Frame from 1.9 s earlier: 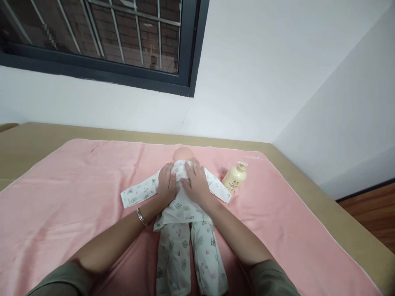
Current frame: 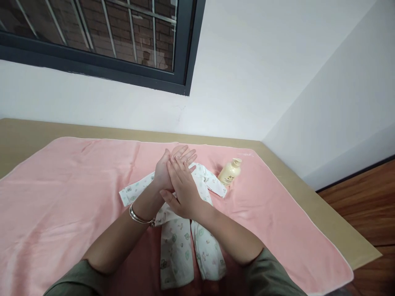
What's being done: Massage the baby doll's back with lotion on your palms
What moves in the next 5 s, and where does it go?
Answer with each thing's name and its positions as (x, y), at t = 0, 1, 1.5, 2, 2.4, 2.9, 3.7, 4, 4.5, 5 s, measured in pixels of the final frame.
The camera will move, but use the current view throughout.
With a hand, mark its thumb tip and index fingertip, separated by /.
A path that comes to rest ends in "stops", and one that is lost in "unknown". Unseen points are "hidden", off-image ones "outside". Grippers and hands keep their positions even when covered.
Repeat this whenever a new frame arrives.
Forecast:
left hand: (167, 147)/(187, 146) (177, 169)/(175, 156) (180, 169)/(179, 160) (183, 176)/(182, 166) (182, 171)/(182, 163) (182, 172)/(180, 163) (185, 176)/(184, 167) (184, 173)/(180, 162) (183, 180)/(182, 168) (182, 183)/(183, 172)
right hand: (162, 190)/(167, 160) (180, 173)/(176, 165) (190, 169)/(188, 161) (190, 167)/(191, 161) (188, 174)/(188, 165) (189, 181)/(189, 171) (191, 169)/(190, 164) (189, 171)/(191, 164) stops

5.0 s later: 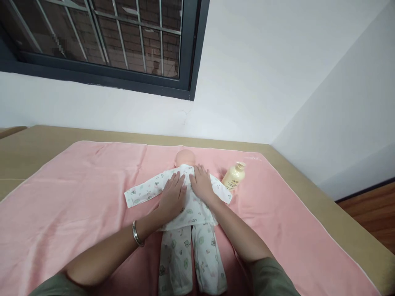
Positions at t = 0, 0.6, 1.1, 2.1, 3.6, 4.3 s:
left hand: (184, 185)/(185, 174) (182, 187)/(180, 175) (187, 183)/(186, 174) (184, 185)/(182, 172) (182, 186)/(182, 174) (179, 221)/(179, 223)
right hand: (191, 175)/(194, 166) (193, 169)/(196, 164) (191, 173)/(192, 166) (191, 174)/(190, 166) (196, 183)/(196, 170) (196, 224)/(190, 223)

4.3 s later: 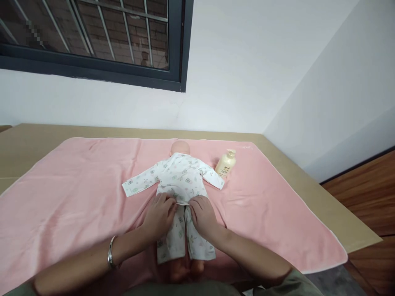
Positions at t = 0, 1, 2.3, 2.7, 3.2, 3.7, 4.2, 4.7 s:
left hand: (175, 205)/(175, 207) (179, 216)/(178, 218) unknown
right hand: (191, 206)/(186, 206) (187, 217)/(190, 219) (181, 174)/(180, 157) unknown

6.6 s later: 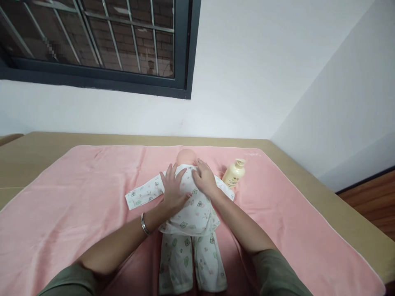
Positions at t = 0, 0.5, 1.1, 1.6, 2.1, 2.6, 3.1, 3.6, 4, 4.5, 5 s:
left hand: (192, 189)/(186, 167) (180, 168)/(185, 165) (180, 174)/(183, 167) (182, 173)/(184, 168) (184, 171)/(183, 165) (185, 177)/(185, 170) (186, 186)/(185, 174) (188, 191)/(185, 177) (189, 178)/(188, 169) stops
right hand: (194, 168)/(194, 160) (186, 187)/(187, 173) (187, 186)/(185, 175) (188, 187)/(186, 176) (190, 183)/(190, 172) (190, 175)/(190, 167) (192, 171)/(193, 165) (196, 168)/(199, 163) (194, 181)/(191, 171) (190, 194)/(184, 183) (192, 171)/(191, 164)

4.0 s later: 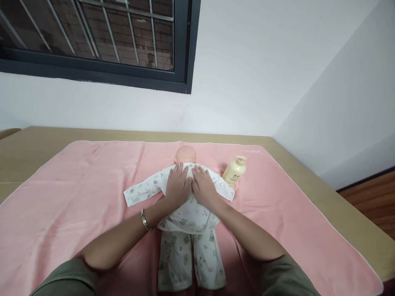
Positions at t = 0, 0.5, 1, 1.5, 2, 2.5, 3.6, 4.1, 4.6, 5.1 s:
left hand: (188, 176)/(188, 166) (188, 174)/(189, 167) (186, 174)/(186, 165) (186, 185)/(184, 172) (186, 186)/(185, 173) (184, 177)/(185, 168) (187, 170)/(188, 167) (183, 172)/(182, 163) (182, 173)/(182, 165) (181, 175)/(182, 165)
right hand: (194, 178)/(190, 168) (190, 192)/(183, 181) (191, 169)/(191, 161) (191, 167)/(194, 160) (189, 171)/(189, 161) (188, 177)/(185, 169) (188, 176)/(191, 164) (187, 180)/(186, 169) (188, 179)/(186, 170) (186, 183)/(184, 173)

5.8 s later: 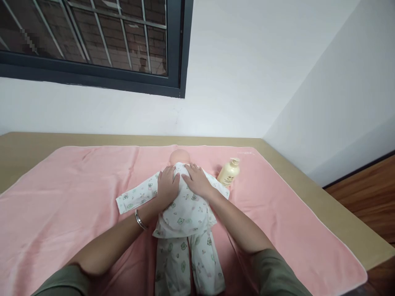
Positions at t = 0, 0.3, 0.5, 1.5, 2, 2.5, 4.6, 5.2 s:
left hand: (177, 174)/(176, 167) (177, 175)/(177, 167) (173, 175)/(168, 164) (176, 177)/(175, 167) (218, 178)/(221, 174) (211, 161)/(221, 166) unknown
right hand: (182, 176)/(184, 166) (184, 173)/(185, 165) (188, 171)/(191, 155) (185, 186)/(185, 171) (241, 163)/(239, 149) (230, 164)/(231, 155) (167, 198)/(165, 172) (184, 185)/(181, 174)

